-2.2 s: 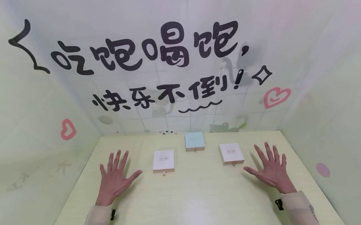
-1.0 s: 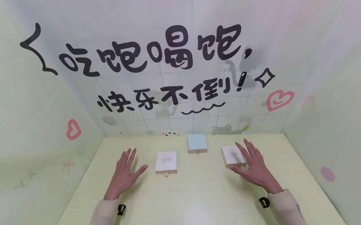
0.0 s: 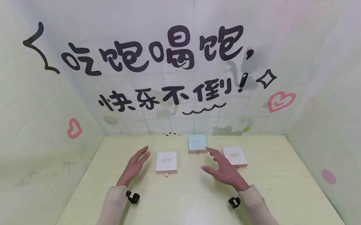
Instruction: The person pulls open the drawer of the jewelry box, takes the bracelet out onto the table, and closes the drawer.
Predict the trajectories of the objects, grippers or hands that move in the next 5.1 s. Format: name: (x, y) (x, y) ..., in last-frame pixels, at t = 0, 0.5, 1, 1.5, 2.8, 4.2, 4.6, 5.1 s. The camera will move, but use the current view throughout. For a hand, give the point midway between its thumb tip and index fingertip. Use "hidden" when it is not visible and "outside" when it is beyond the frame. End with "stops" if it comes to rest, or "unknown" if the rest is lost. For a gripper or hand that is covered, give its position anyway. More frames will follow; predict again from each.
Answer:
pale pink jewelry box with drawer: (166, 162) (166, 162) (166, 162) (166, 162) (166, 163) (162, 171) stops
left hand: (144, 149) (150, 149) (155, 150) (156, 152) (152, 159) (148, 175) (148, 175) (153, 167)
right hand: (199, 157) (188, 161) (177, 165) (171, 166) (171, 164) (167, 161) (167, 161) (170, 159)

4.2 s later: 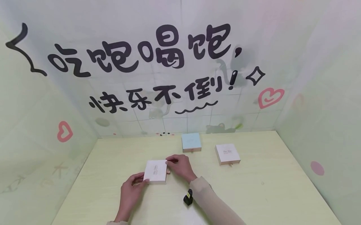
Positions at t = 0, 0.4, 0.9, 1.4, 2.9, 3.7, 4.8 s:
left hand: (142, 176) (142, 176) (147, 168) (156, 168) (157, 172) stops
right hand: (161, 161) (161, 161) (164, 158) (164, 164) (163, 173) (164, 173) (169, 173)

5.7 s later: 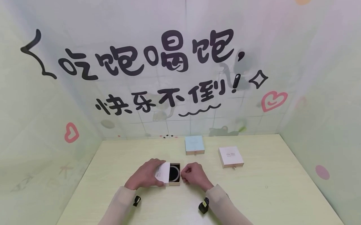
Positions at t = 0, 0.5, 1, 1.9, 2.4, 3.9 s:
right hand: (177, 175) (179, 175) (182, 176) (184, 174) (182, 169) (167, 174)

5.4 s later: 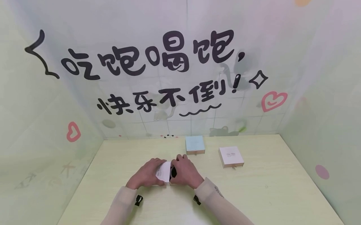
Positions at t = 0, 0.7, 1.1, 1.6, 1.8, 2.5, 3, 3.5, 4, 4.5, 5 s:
translucent bangle bracelet: (176, 172) (176, 171) (174, 172) (167, 177) (167, 184) (165, 211) stops
right hand: (167, 173) (167, 172) (165, 173) (158, 181) (156, 187) (155, 213) (155, 218) (156, 214) (160, 200) (165, 186) (175, 168)

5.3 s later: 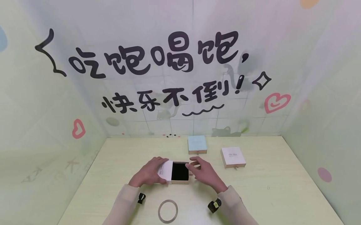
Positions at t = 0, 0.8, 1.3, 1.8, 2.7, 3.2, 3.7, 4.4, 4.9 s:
right hand: (183, 162) (185, 172) (185, 173) (186, 173) (183, 173) (181, 172) (179, 172) (172, 172) (168, 172)

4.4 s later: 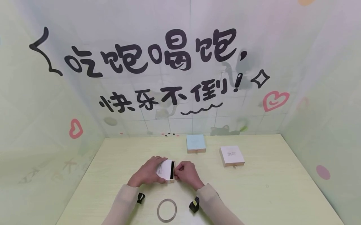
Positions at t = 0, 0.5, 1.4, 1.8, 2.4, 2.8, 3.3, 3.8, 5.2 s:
left hand: (162, 170) (162, 170) (162, 167) (152, 162) (149, 172) (149, 173) (150, 173) (150, 172) (148, 163)
right hand: (171, 172) (167, 171) (167, 168) (165, 165) (162, 167) (161, 167) (162, 167) (163, 169) (167, 177)

